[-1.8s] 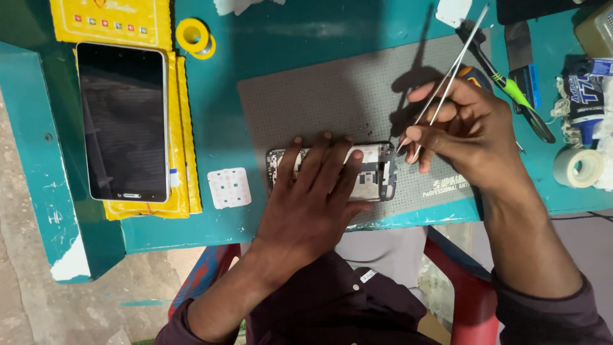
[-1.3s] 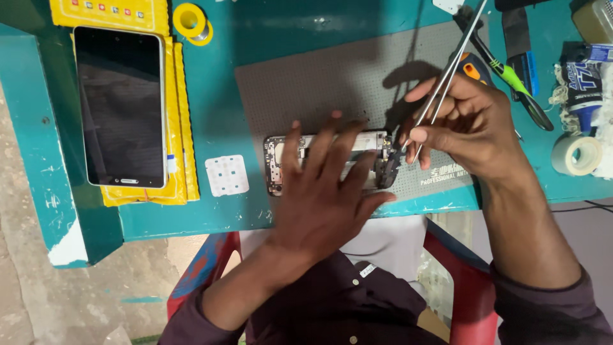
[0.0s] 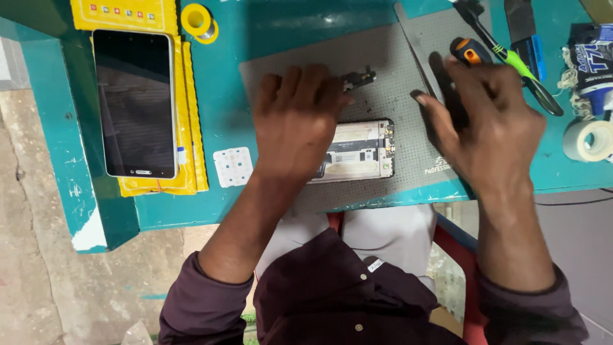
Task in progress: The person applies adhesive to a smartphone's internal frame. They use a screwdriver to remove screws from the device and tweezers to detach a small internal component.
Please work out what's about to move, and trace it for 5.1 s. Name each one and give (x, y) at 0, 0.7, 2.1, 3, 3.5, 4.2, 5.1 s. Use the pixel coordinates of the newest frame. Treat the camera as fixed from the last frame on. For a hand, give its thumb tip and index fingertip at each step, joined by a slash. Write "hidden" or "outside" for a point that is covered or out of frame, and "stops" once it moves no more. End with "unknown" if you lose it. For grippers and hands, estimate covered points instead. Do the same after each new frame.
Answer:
left hand: (347, 99)/(334, 93) (375, 187)/(356, 124) (376, 186)/(355, 160) (373, 174)/(371, 144) (374, 178)/(370, 144) (376, 182)/(373, 142) (377, 190)/(396, 140)
right hand: (422, 103)/(451, 71) (398, 176)/(404, 143) (421, 145)/(395, 145) (434, 139)/(406, 140) (420, 147)/(395, 144) (420, 137)/(396, 139) (444, 133)/(419, 128)

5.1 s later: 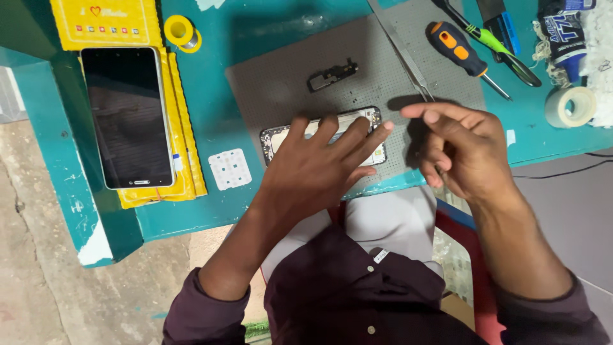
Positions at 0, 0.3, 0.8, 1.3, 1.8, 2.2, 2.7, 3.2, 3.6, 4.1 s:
dark bottle with white label: hidden hidden hidden hidden (446, 76) (448, 78) (448, 77) (447, 78) outside outside
left hand: (373, 175)/(385, 124) (374, 174)/(381, 125) (376, 180)/(368, 134) (374, 177)/(369, 132) (372, 176)/(365, 131) (371, 177)/(362, 132) (371, 176)/(362, 131) (370, 174)/(362, 130) (370, 174)/(369, 130) (371, 174)/(371, 128)
right hand: (430, 114)/(406, 112) (451, 113)/(427, 108) (517, 27)/(536, 5) outside (449, 89)/(454, 77) (458, 97)/(452, 82) (454, 95)/(445, 85) (444, 103)/(449, 80) (461, 37)/outside outside

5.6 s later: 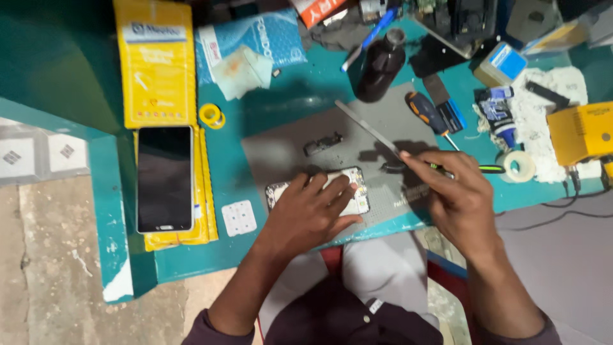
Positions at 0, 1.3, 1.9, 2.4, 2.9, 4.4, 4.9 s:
opened smartphone frame: (318, 196) (317, 195) (320, 196) (321, 202) (325, 214) (373, 298) (369, 261)
green and black toothbrush: (443, 169) (403, 137) (402, 131) (454, 182) (489, 266) (433, 264) (438, 224)
left hand: (357, 219)/(351, 186) (358, 220)/(349, 186) (363, 220)/(351, 189) (367, 220)/(352, 173) (372, 216)/(342, 183) (368, 258)/(371, 246) (365, 223)/(368, 208)
right hand: (435, 187)/(407, 156) (372, 185)/(360, 178) (382, 179)/(361, 184) (414, 179)/(411, 168) (442, 242)/(452, 225) (384, 250)/(385, 236) (382, 220)/(383, 204)

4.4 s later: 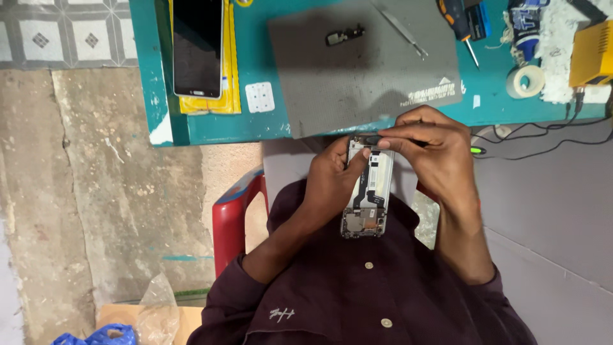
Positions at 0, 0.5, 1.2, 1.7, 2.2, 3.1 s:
opened smartphone frame: (367, 187) (368, 156) (366, 135) (368, 136) stops
green and black toothbrush: (420, 145) (429, 112) (425, 88) (432, 78) (431, 83) (426, 85)
left hand: (368, 153)/(371, 145) (369, 121)/(373, 110) (365, 103)/(370, 87) (366, 104)/(369, 91) (364, 106)/(366, 91) (366, 110)/(368, 95)
right hand: (382, 143)/(384, 128) (384, 115)/(386, 99) (377, 92)/(380, 76) (383, 82)/(386, 67) (381, 85)/(383, 70) (381, 91)/(378, 78)

